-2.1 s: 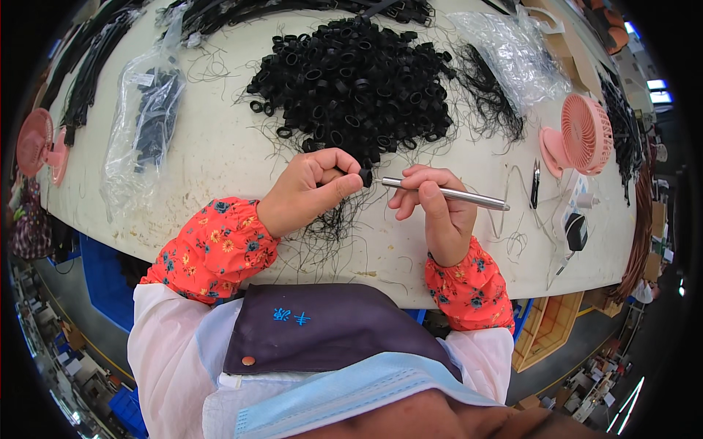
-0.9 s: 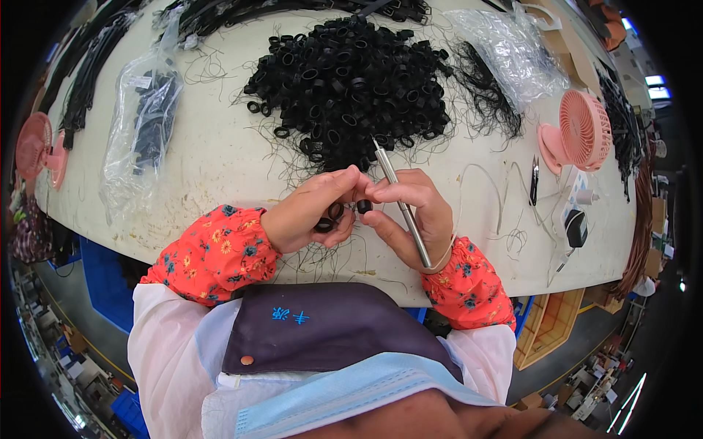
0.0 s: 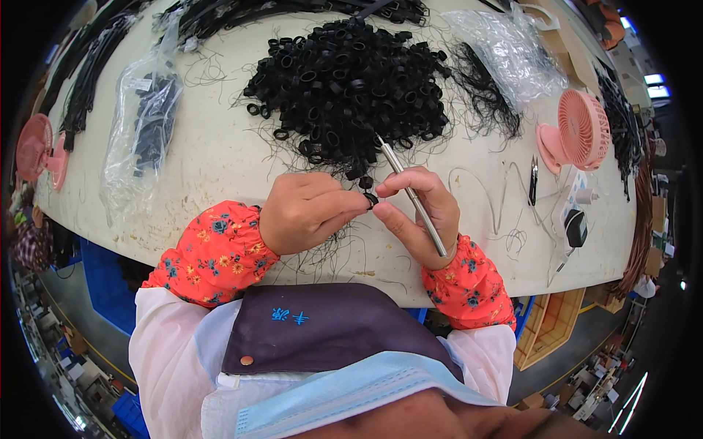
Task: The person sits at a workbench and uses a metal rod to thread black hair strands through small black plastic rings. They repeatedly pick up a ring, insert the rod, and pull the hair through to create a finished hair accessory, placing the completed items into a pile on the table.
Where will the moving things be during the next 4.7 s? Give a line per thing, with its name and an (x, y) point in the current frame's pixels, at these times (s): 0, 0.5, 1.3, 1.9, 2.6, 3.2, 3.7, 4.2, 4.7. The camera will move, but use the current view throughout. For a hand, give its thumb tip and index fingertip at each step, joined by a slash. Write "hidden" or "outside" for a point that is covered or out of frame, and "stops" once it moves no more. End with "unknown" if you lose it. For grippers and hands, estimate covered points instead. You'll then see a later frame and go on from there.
silver metal rod tool: (413, 198) (428, 194) (415, 203) (405, 203) (445, 187) (435, 189) (401, 201) (406, 206) (399, 208)
small black ring: (370, 200) (391, 184) (380, 194) (370, 195) (358, 192) (359, 194) (362, 193) (375, 188) (366, 193)
left hand: (355, 208)/(360, 202) (341, 178)/(356, 160) (359, 197)/(371, 173) (356, 189)/(362, 185) (349, 179)/(351, 175) (347, 181)/(350, 177) (351, 182)/(353, 177) (360, 190)/(366, 182) (354, 183)/(357, 179)
right hand: (379, 205)/(391, 182) (398, 192)/(409, 170) (389, 200)/(397, 180) (380, 201)/(384, 180) (429, 181)/(401, 178) (418, 185)/(391, 183) (375, 201)/(383, 176) (386, 194)/(389, 178) (378, 200)/(382, 183)

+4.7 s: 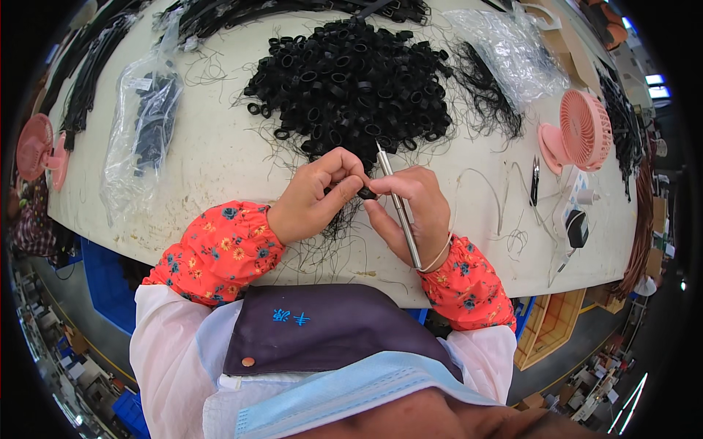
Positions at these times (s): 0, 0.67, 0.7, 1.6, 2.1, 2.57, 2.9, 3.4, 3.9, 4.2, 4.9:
silver metal rod tool: (400, 209) (433, 193) (433, 193) (396, 204) (417, 189) (433, 192) (436, 192) (432, 192) (402, 193) (414, 186) (452, 183)
small black ring: (367, 193) (357, 193) (357, 193) (362, 192) (376, 181) (358, 168) (359, 171) (358, 172) (369, 183) (380, 177) (370, 159)
left hand: (355, 183)/(358, 179) (350, 177)/(351, 174) (350, 177)/(351, 174) (354, 180)/(354, 174) (360, 185)/(368, 170) (348, 160)/(350, 163) (350, 161)/(351, 165) (352, 165)/(353, 167) (356, 185)/(359, 176) (365, 182)/(373, 166) (363, 159)/(361, 161)
right hand: (378, 200)/(382, 183) (411, 188)/(392, 184) (411, 189)/(391, 184) (373, 200)/(378, 177) (385, 192)/(395, 164) (413, 183)/(406, 163) (415, 188)/(398, 176) (414, 187)/(397, 176) (376, 193)/(382, 168) (380, 190)/(391, 167) (436, 176)/(417, 166)

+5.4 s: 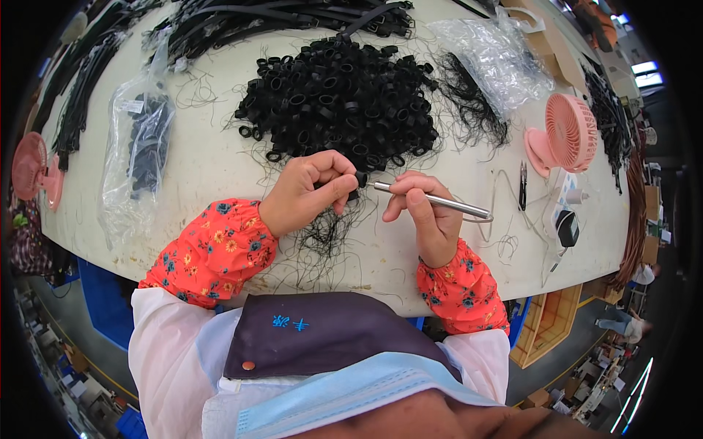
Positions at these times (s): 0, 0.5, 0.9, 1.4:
silver metal rod tool: (432, 199) (449, 198) (450, 199) (417, 212)
small black ring: (360, 179) (350, 193) (349, 195) (363, 203)
left hand: (352, 180)/(351, 181) (323, 158)/(327, 156) (350, 202)/(347, 188) (358, 218)/(355, 202)
right hand: (414, 195)/(396, 187) (437, 189)/(415, 179) (436, 192)/(416, 179) (389, 213)/(393, 191)

